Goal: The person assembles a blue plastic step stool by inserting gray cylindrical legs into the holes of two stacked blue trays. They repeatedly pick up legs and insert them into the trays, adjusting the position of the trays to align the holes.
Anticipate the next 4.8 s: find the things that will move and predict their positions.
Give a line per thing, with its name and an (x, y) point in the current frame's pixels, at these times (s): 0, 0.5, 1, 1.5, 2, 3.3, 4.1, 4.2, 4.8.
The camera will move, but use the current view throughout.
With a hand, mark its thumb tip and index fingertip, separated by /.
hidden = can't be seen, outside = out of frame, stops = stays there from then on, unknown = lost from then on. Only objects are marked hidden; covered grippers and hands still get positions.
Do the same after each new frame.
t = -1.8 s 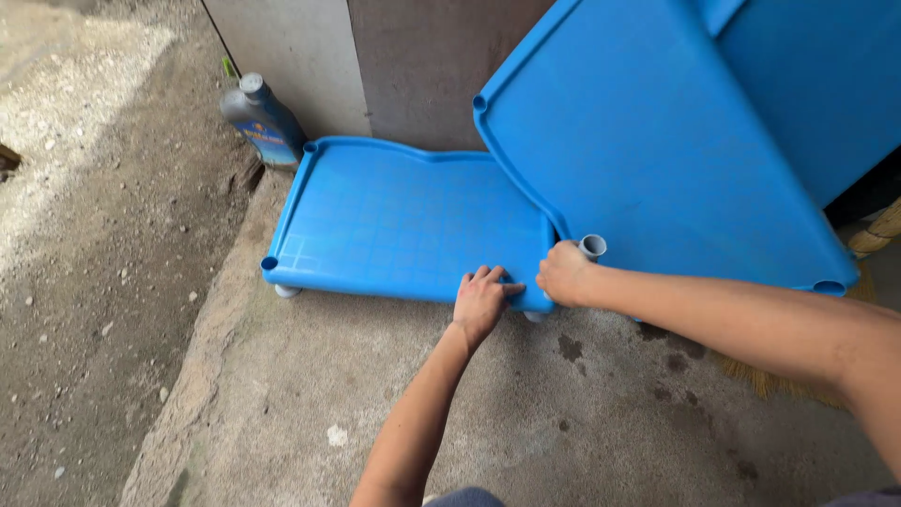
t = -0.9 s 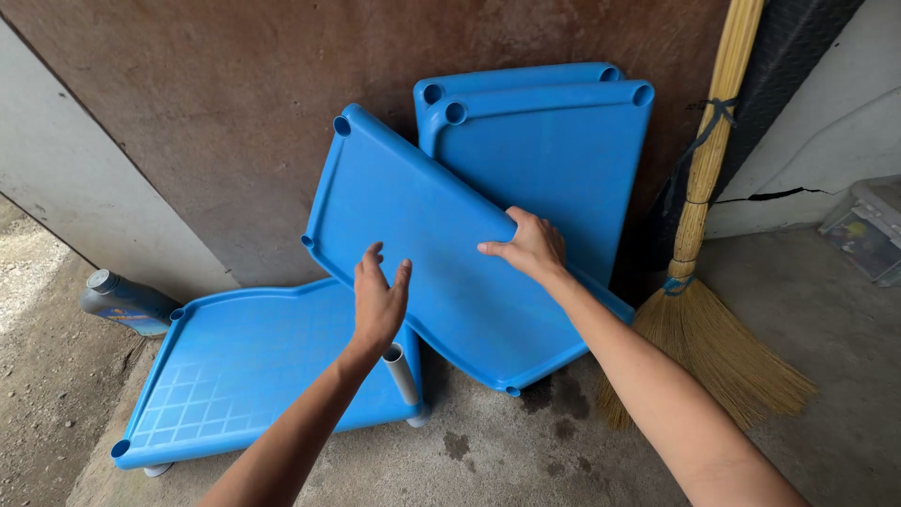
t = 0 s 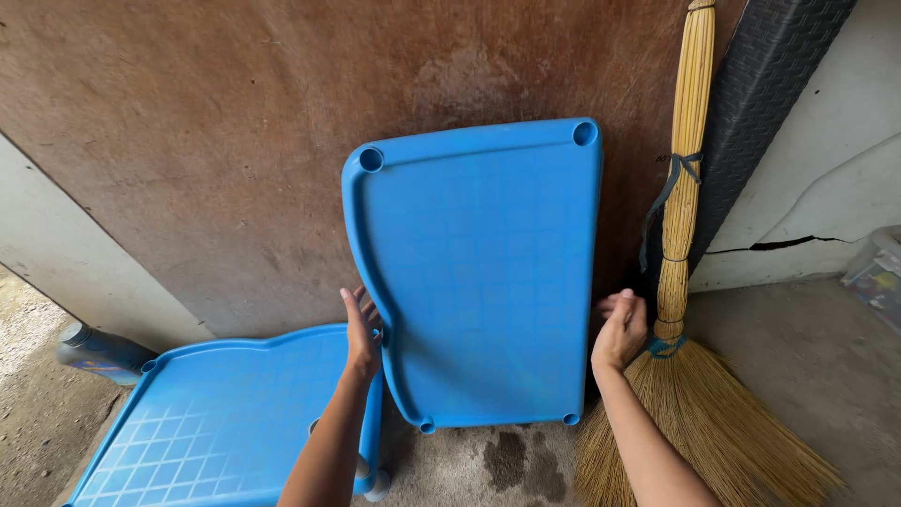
blue plastic tray: (479, 275) (486, 265) (558, 251) (533, 306) stops
left hand: (345, 295)/(366, 290) (386, 284)/(412, 291) (423, 272)/(441, 279) (343, 348)/(352, 326) outside/(303, 464) (323, 315)/(338, 276) outside outside outside
right hand: (630, 291)/(612, 299) (604, 261)/(578, 266) (674, 277)/(672, 272) (456, 300)/(443, 296) (295, 471)/(282, 458) (307, 309)/(305, 293) outside outside outside

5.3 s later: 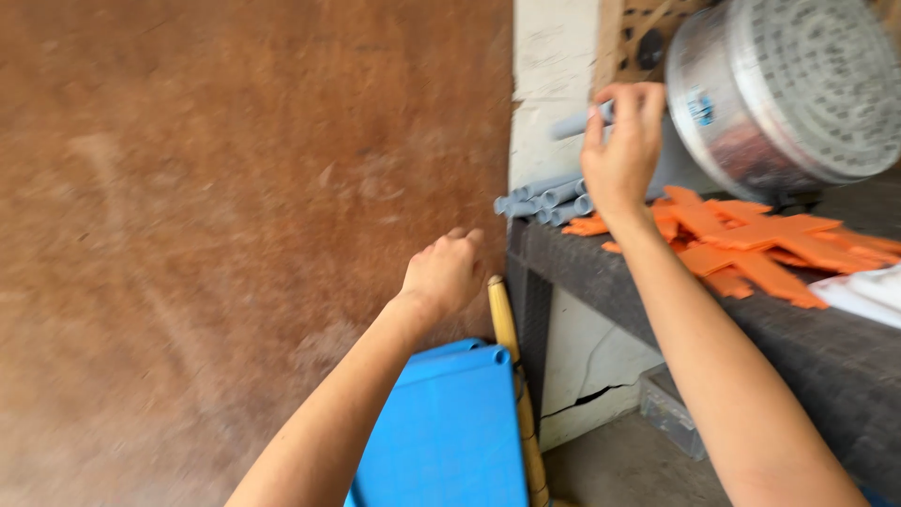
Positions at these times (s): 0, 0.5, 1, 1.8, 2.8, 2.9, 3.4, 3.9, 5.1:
gray cylindrical leg: (598, 118) (350, 330) outside outside outside outside outside outside outside
left hand: (477, 265)/(475, 245) (290, 369)/(275, 327) outside outside outside outside outside outside outside
right hand: (594, 114)/(602, 108) (436, 285)/(431, 290) (236, 459)/(247, 417) outside outside outside outside outside outside

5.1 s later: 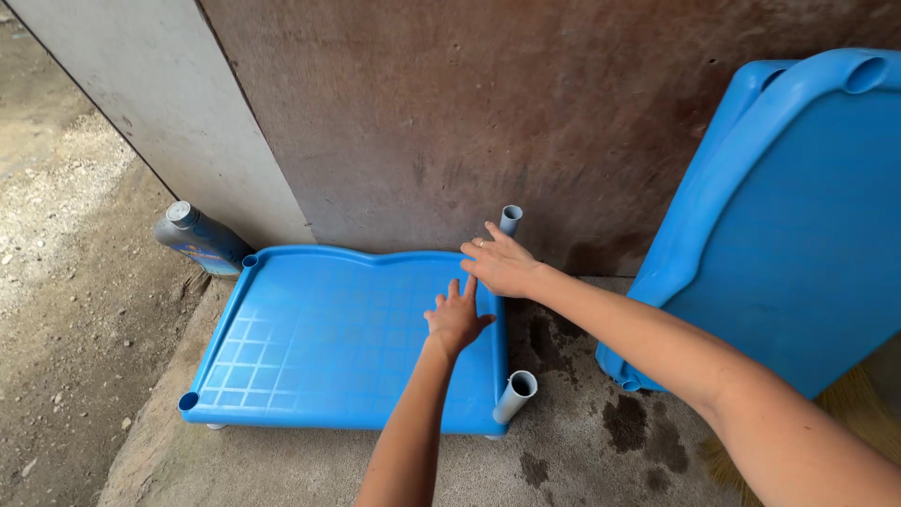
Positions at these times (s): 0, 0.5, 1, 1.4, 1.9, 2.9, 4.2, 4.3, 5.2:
gray cylindrical leg: hidden hidden hidden outside hidden (362, 170) (248, 233) (248, 238) (237, 227)
left hand: (494, 322)/(471, 274) (709, 165)/(703, 137) outside outside unknown
right hand: (485, 275)/(476, 269) (848, 103)/(843, 87) outside outside outside (402, 180)/(422, 193) (267, 233)/(272, 231) (266, 234)/(271, 231) (246, 229)/(243, 219)

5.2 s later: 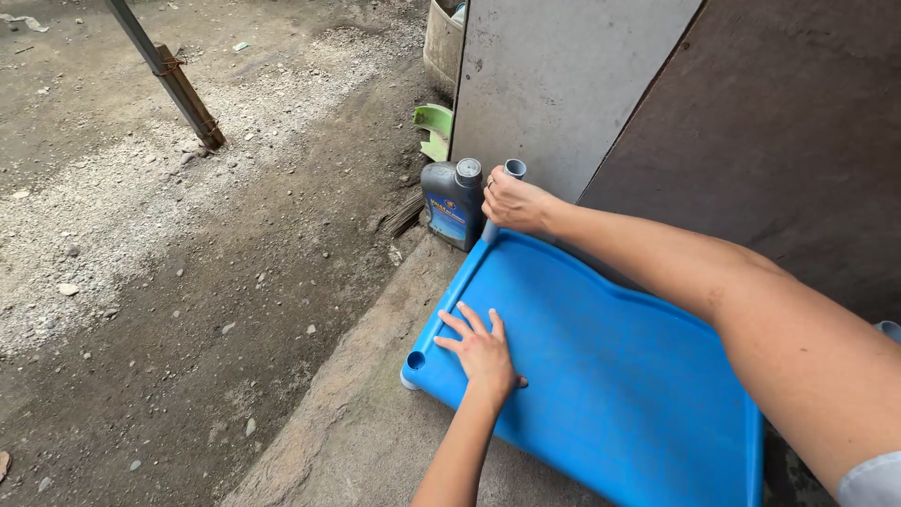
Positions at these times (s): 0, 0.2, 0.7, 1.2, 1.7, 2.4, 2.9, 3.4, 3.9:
gray cylindrical leg: (501, 200) (501, 204) (502, 204) (490, 184) stops
left hand: (521, 386)/(489, 307) (522, 388)/(491, 308) (518, 389)/(489, 310) (514, 352)/(503, 294) outside unknown
right hand: (499, 203)/(501, 192) (502, 210)/(506, 199) (498, 221)/(507, 219) (660, 286)/(635, 280) outside unknown

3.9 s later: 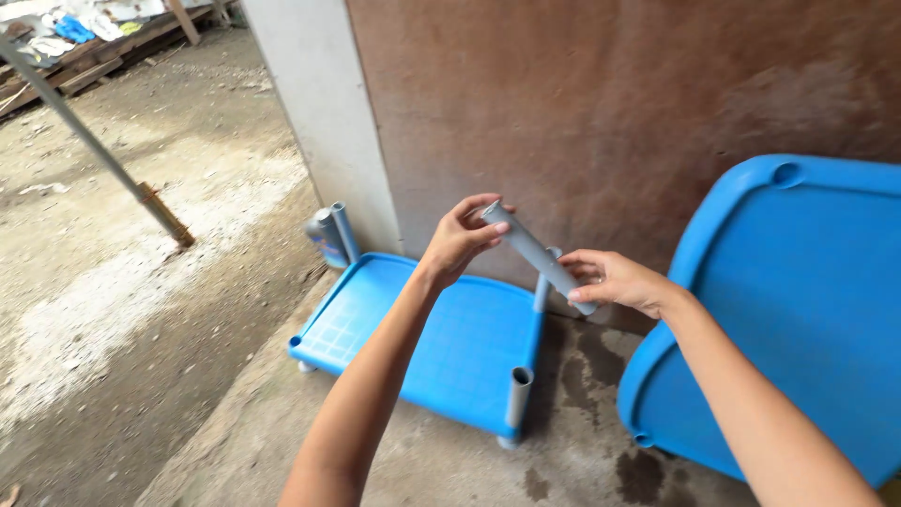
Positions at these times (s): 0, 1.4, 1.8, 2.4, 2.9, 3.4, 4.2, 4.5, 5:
gray cylindrical leg: (539, 258) (296, 321) (268, 324) (260, 317) (273, 318) (276, 323) (260, 330) stops
left hand: (504, 225)/(499, 196) (267, 349)/(270, 339) (306, 360)/(292, 346) (306, 355)/(288, 345) (307, 357)/(288, 350) (308, 355)/(293, 347) (346, 281)/(355, 267) (494, 257)/(502, 253) (651, 263)/(627, 230)
right hand: (569, 296)/(552, 267) (299, 332)/(293, 315) (278, 318)/(271, 318) (258, 325)/(266, 314) (267, 332)/(273, 323) (279, 334)/(283, 331) (281, 298)/(270, 285) (498, 245)/(491, 230) outside

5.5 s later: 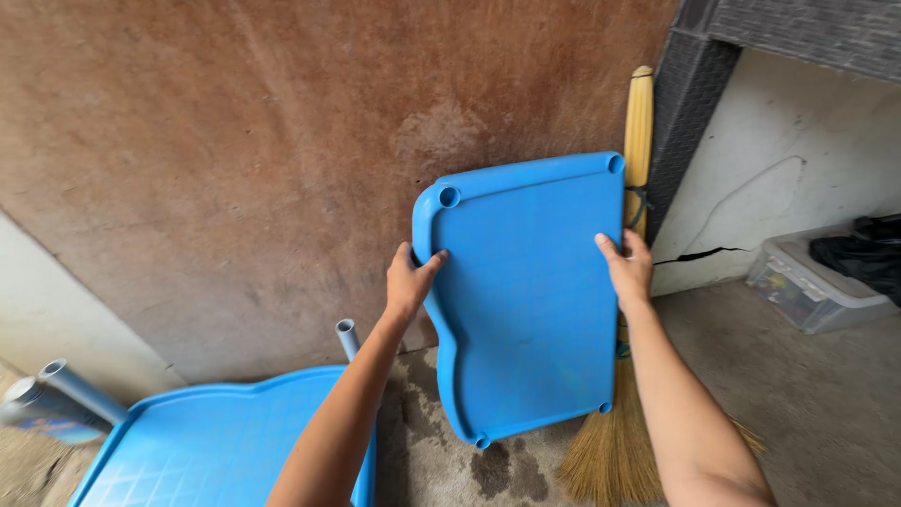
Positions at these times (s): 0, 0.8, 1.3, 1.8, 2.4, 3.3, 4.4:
blue plastic tray: (528, 296) (452, 232) (228, 279) (132, 342) (159, 348) (107, 333) (232, 336)
left hand: (442, 251)/(424, 257) (387, 195)/(322, 132) (354, 326)/(362, 278) (232, 447)/(235, 428) outside/(130, 452) outside outside/(55, 449)
right hand: (597, 236)/(614, 230) (549, 120)/(555, 109) (364, 227)/(375, 203) (407, 203)/(326, 226) (273, 263)/(264, 245) (281, 256)/(278, 266) (379, 305)/(378, 317)

